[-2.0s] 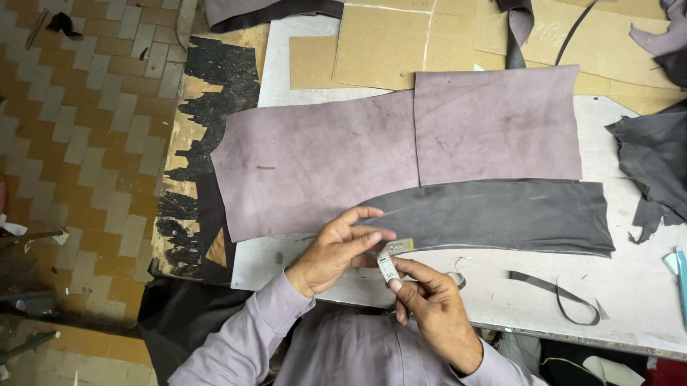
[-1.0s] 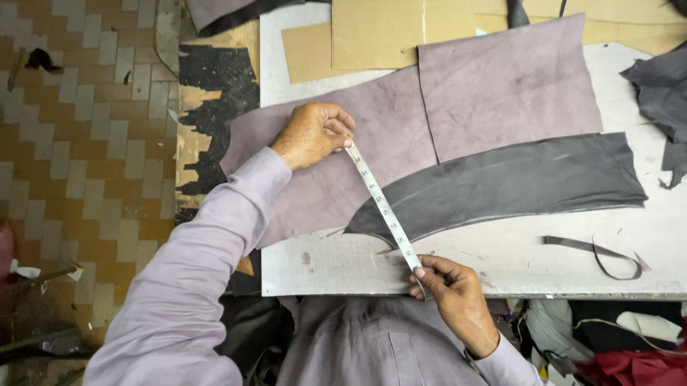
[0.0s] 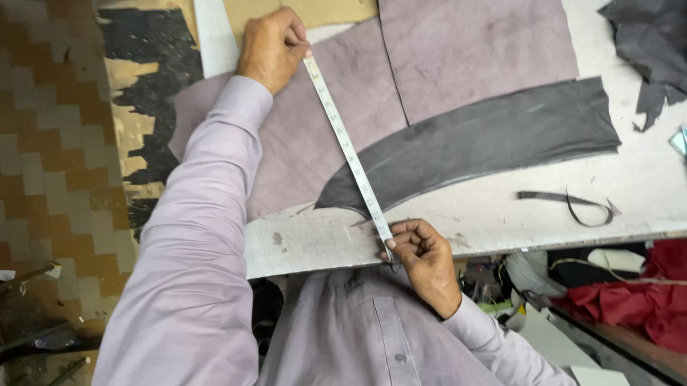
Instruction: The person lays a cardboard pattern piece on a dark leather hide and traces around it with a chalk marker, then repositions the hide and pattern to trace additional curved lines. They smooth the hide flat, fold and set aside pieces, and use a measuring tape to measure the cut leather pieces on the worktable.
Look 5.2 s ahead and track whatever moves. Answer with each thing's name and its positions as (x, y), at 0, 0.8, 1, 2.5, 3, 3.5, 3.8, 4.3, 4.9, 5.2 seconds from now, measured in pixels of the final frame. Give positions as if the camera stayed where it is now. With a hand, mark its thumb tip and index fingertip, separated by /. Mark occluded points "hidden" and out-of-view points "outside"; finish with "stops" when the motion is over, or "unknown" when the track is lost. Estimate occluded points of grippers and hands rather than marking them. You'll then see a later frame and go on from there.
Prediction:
white measuring tape: (348, 148) (344, 142) (345, 143) (345, 142) (344, 142) (352, 153) (346, 204) (273, 253) (279, 237) (276, 239)
curved dark leather panel: (472, 140) (472, 140) (472, 140) (472, 140) (472, 140) (472, 140) (472, 140) (455, 156) (444, 155) (441, 153)
left hand: (313, 39)/(307, 34) (309, 41)/(306, 20) (310, 41)/(305, 19) (311, 41)/(305, 28) (307, 43)/(301, 32) (389, 252)/(398, 180) (391, 296)/(389, 272) (279, 251)/(266, 250) (351, 222)/(329, 213) (343, 212)/(328, 207)
right hand: (392, 242)/(391, 230) (385, 240)/(382, 238) (386, 240)/(383, 238) (387, 239)/(384, 237) (385, 240)/(382, 237) (391, 258)/(387, 246) (605, 169)/(615, 148) (423, 167)/(411, 154) (363, 181)/(353, 182) (357, 182)/(341, 176)

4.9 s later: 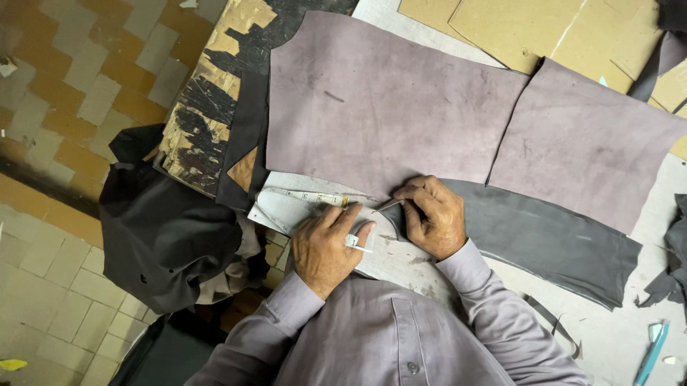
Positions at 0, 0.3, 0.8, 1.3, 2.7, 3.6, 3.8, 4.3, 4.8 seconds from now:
white measuring tape: (298, 198) (297, 199) (304, 194) (302, 218) (299, 196) stops
pale blue tailor's chalk: (655, 331) (655, 331) (655, 331) (651, 324) (387, 210) (374, 198) (365, 197) (425, 198) (372, 193)
left hand: (372, 227)/(357, 206) (373, 214)/(361, 202) (352, 205)/(347, 200) (321, 202)/(316, 202) (357, 197)/(352, 193) (356, 199)/(351, 195) (355, 198)/(351, 195) (352, 199)/(347, 196) (348, 198)/(344, 196)
right hand: (404, 198)/(398, 194) (401, 196)/(394, 183) (419, 212)/(411, 202) (637, 326)/(660, 315) (406, 211)/(389, 202) (386, 200)/(372, 194) (379, 205)/(367, 196) (434, 204)/(423, 196) (381, 201)/(373, 190)

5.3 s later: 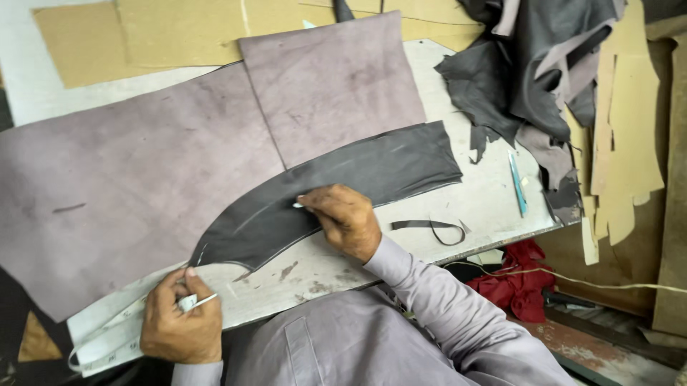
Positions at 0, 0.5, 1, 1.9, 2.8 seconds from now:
white measuring tape: (129, 315) (126, 312) (161, 311) (144, 324) (81, 311)
pale blue tailor's chalk: (298, 204) (477, 167) (420, 133) (479, 144) (493, 146)
left hand: (190, 269)/(186, 276) (177, 278)/(174, 288) (171, 278)/(156, 273) (155, 292)/(141, 288) (150, 237)/(113, 236)
right hand: (319, 207)/(305, 199) (472, 173)/(482, 162) (420, 142)/(427, 129) (475, 149)/(484, 140) (497, 184)/(504, 178)

